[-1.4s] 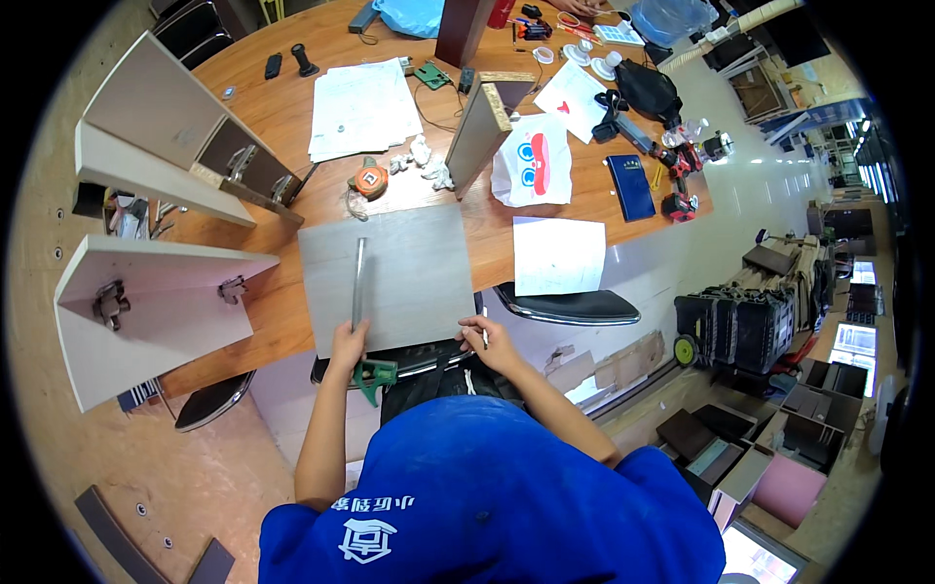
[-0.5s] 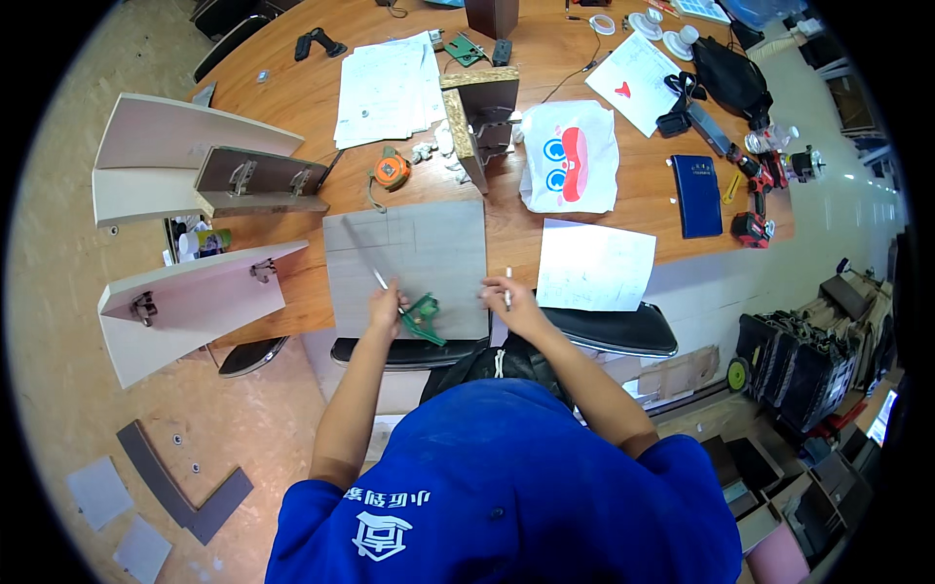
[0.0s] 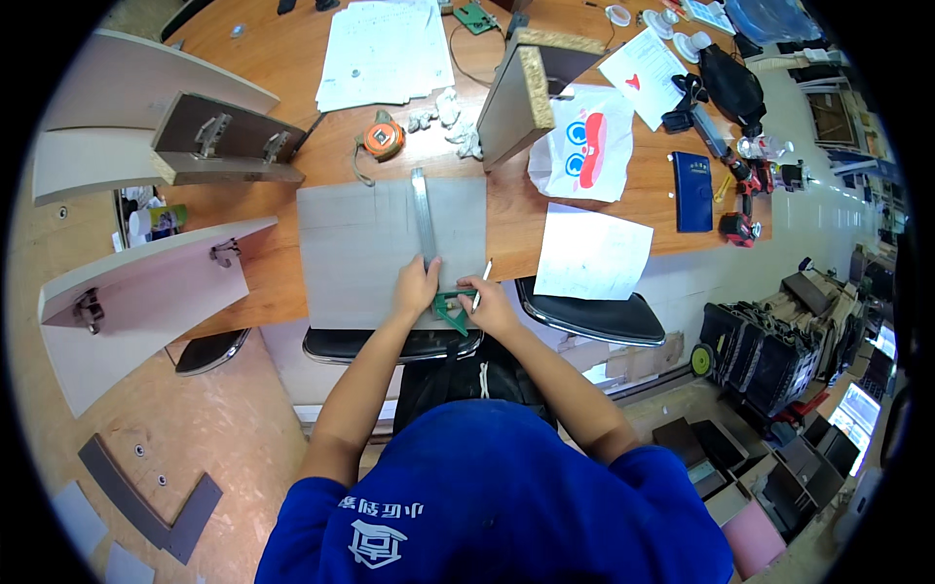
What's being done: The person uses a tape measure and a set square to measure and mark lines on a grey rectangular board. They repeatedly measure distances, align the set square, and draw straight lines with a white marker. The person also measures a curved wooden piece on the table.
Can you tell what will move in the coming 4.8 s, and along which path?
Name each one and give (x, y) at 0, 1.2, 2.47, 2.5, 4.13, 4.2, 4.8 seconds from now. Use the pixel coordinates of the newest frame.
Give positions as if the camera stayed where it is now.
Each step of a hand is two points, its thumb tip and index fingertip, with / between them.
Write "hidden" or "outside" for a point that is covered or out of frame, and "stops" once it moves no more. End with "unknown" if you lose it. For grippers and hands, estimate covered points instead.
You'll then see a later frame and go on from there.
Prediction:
steel combination square with green head: (430, 255) (423, 250) (438, 204) stops
white pencil: (482, 285) (470, 275) (471, 256) (470, 257) (466, 274) stops
left hand: (438, 258)/(424, 268) (417, 243)/(413, 225) (446, 225)/(432, 215) (446, 226)/(432, 214) (436, 221)/(439, 166) (435, 223)/(442, 164) (435, 233)/(441, 169)
right hand: (462, 297)/(461, 283) (441, 285)/(442, 271) (453, 263)/(455, 252) (453, 265)/(454, 253) (452, 287)/(449, 275) stops

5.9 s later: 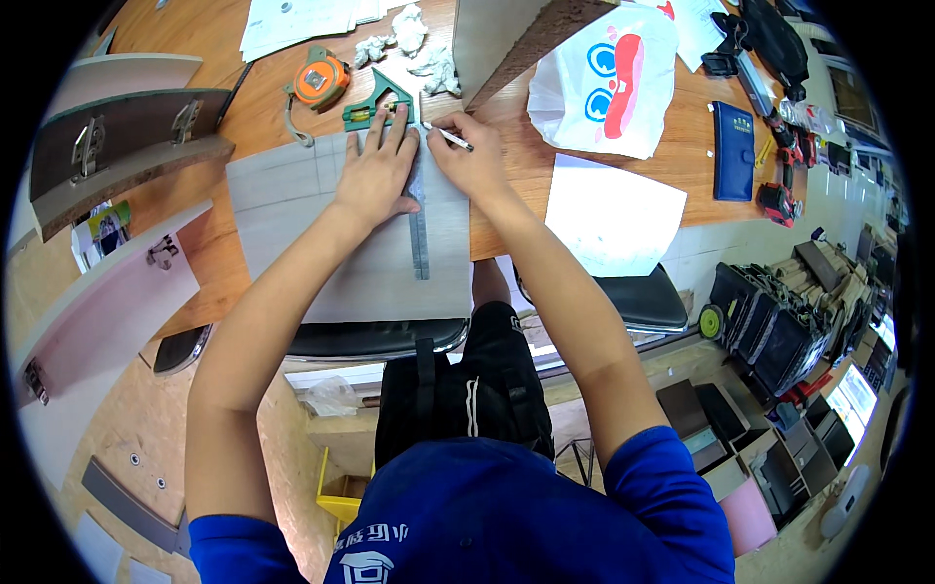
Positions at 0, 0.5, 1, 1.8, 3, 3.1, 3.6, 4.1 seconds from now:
steel combination square with green head: hidden (416, 163) (417, 163) (417, 163) (419, 166) (418, 167) (418, 159) (397, 152)
white pencil: (449, 137) (450, 136) (452, 136) (453, 189) (452, 139) (453, 159) (476, 283) (430, 270)
right hand: (434, 133)/(438, 125) (434, 131)/(438, 124) (434, 132)/(438, 127) (437, 187)/(440, 186) (434, 132)/(437, 135) (437, 153)/(439, 157) (455, 285)/(453, 266) (416, 288)/(414, 263)

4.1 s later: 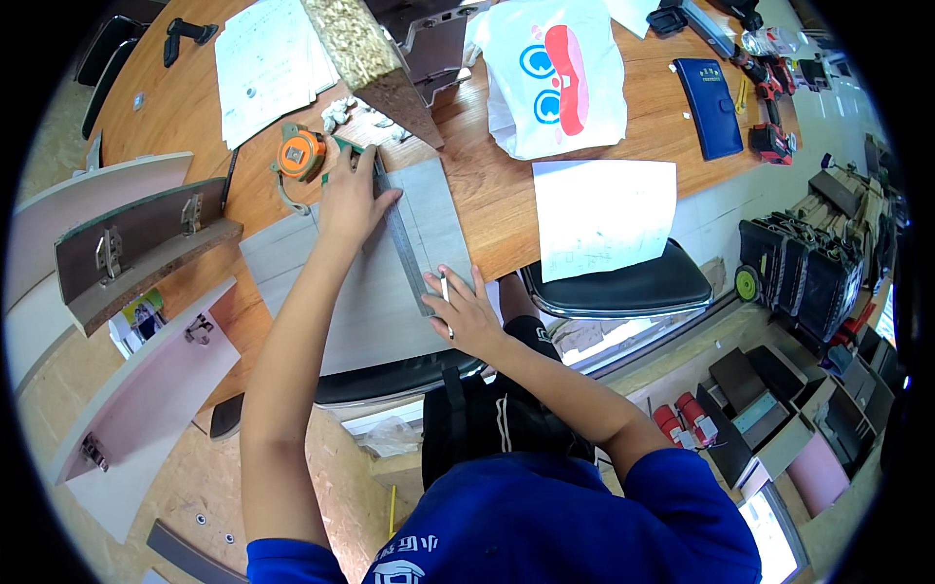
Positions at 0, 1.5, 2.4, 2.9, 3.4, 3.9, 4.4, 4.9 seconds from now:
steel combination square with green head: (387, 201) (384, 283) (388, 269) (406, 303) (449, 344) (469, 312) (512, 234) (504, 227)
white pencil: (446, 302) (489, 254) (501, 220) (536, 252) (531, 305) (491, 287) (520, 198) (526, 194)
left hand: (393, 191)/(370, 148) (334, 292)/(343, 307) (348, 298)/(346, 309) (356, 348)/(364, 355) (414, 405)/(428, 415) (527, 376)/(539, 372) (458, 302)/(451, 270) (466, 300)/(458, 267)
right hand: (436, 321)/(428, 299) (473, 275)/(469, 265) (479, 251)/(479, 237) (505, 261)/(508, 251) (473, 336)/(508, 268) (481, 328)/(479, 316) (524, 244)/(534, 227) (533, 225)/(526, 209)

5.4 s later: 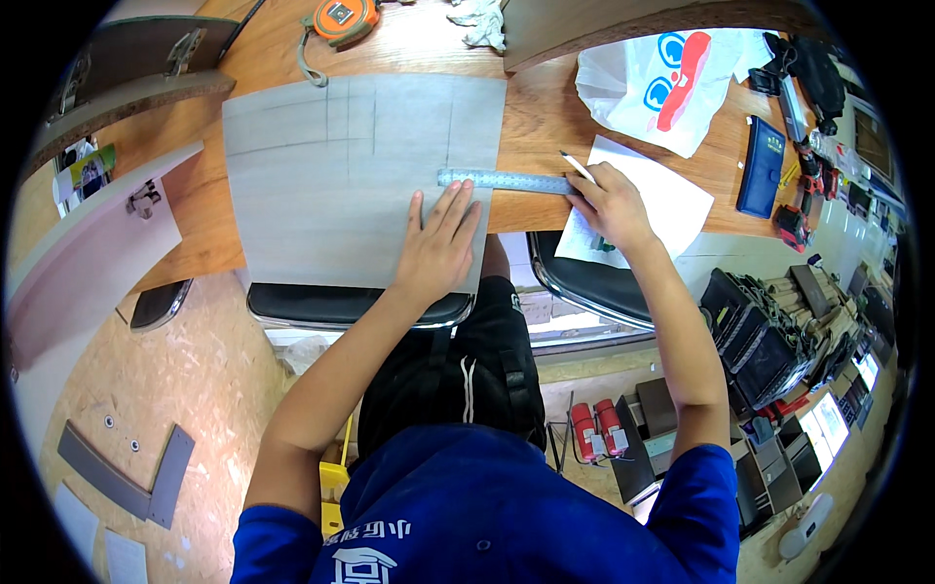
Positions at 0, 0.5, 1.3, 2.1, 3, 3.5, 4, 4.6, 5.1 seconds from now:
left hand: (464, 242)/(475, 208) (467, 240)/(477, 206) (468, 240)/(479, 205) (470, 242)/(480, 205) (475, 244)/(482, 205) (495, 235)/(487, 188) stops

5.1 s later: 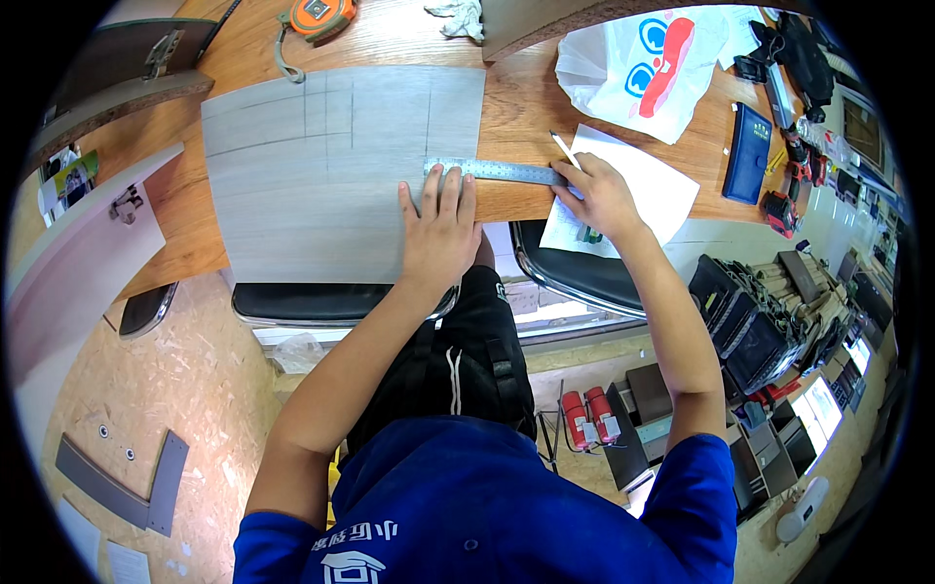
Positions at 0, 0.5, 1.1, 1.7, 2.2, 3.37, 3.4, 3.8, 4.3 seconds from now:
steel combination square with green head: (523, 172) (524, 174) (521, 175) (514, 169) (517, 176) (514, 168) (512, 168) (513, 214) (184, 546)
white pencil: (567, 152) (566, 151) (561, 148) (554, 139) (549, 141) (543, 141) (541, 139) (567, 187) hidden
left hand: (475, 225)/(470, 179) (475, 224)/(469, 180) (474, 223)/(469, 180) (480, 220)/(468, 178) (483, 214)/(476, 175) (471, 218)/(466, 175) (470, 217)/(464, 174) (460, 276)/(437, 226) (260, 435)/(264, 397)
right hand: (561, 187)/(561, 167) (562, 187)/(561, 167) (551, 186)/(552, 161) (543, 180)/(542, 154) (540, 177)/(538, 148) (535, 180)/(536, 160) (534, 178)/(536, 158) (550, 227)/(544, 196) (219, 475)/(191, 474)

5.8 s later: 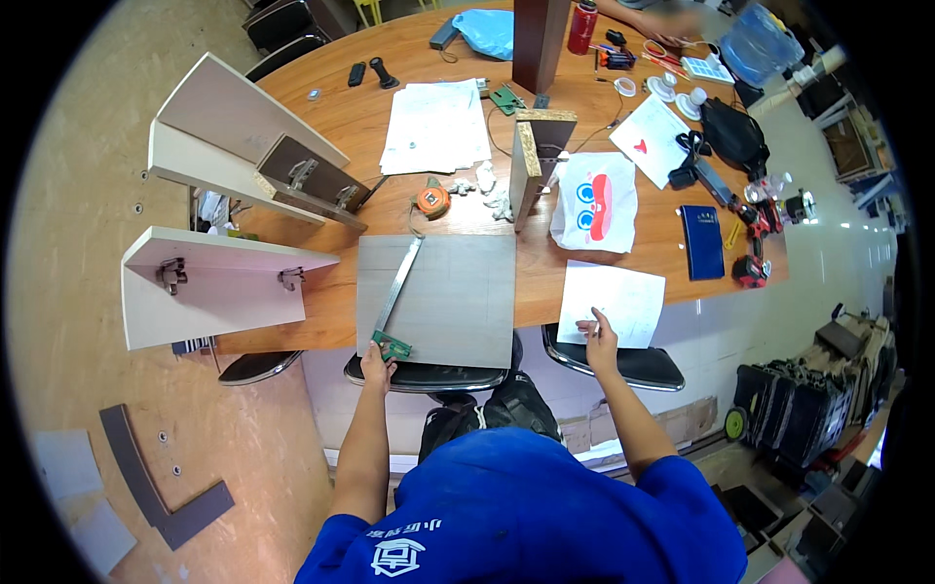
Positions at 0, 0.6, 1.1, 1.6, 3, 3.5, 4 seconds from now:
white pencil: (598, 330) (460, 236) hidden hidden hidden hidden hidden
orange tape measure: (432, 200) (432, 200) (437, 197) (369, 364) (302, 514) (257, 456) (180, 417)
left hand: (371, 340)/(383, 343) (392, 337)/(390, 350) (365, 394)/(367, 394) (332, 366)/(339, 355) (297, 522)/(303, 515) (271, 513)/(271, 511) (215, 486)/(218, 488)
right hand: (589, 320)/(591, 307) (461, 238)/(459, 236) (435, 213)/(458, 187) (385, 380)/(366, 338) (306, 530)/(288, 496) (260, 467)/(250, 441) (186, 430)/(168, 415)

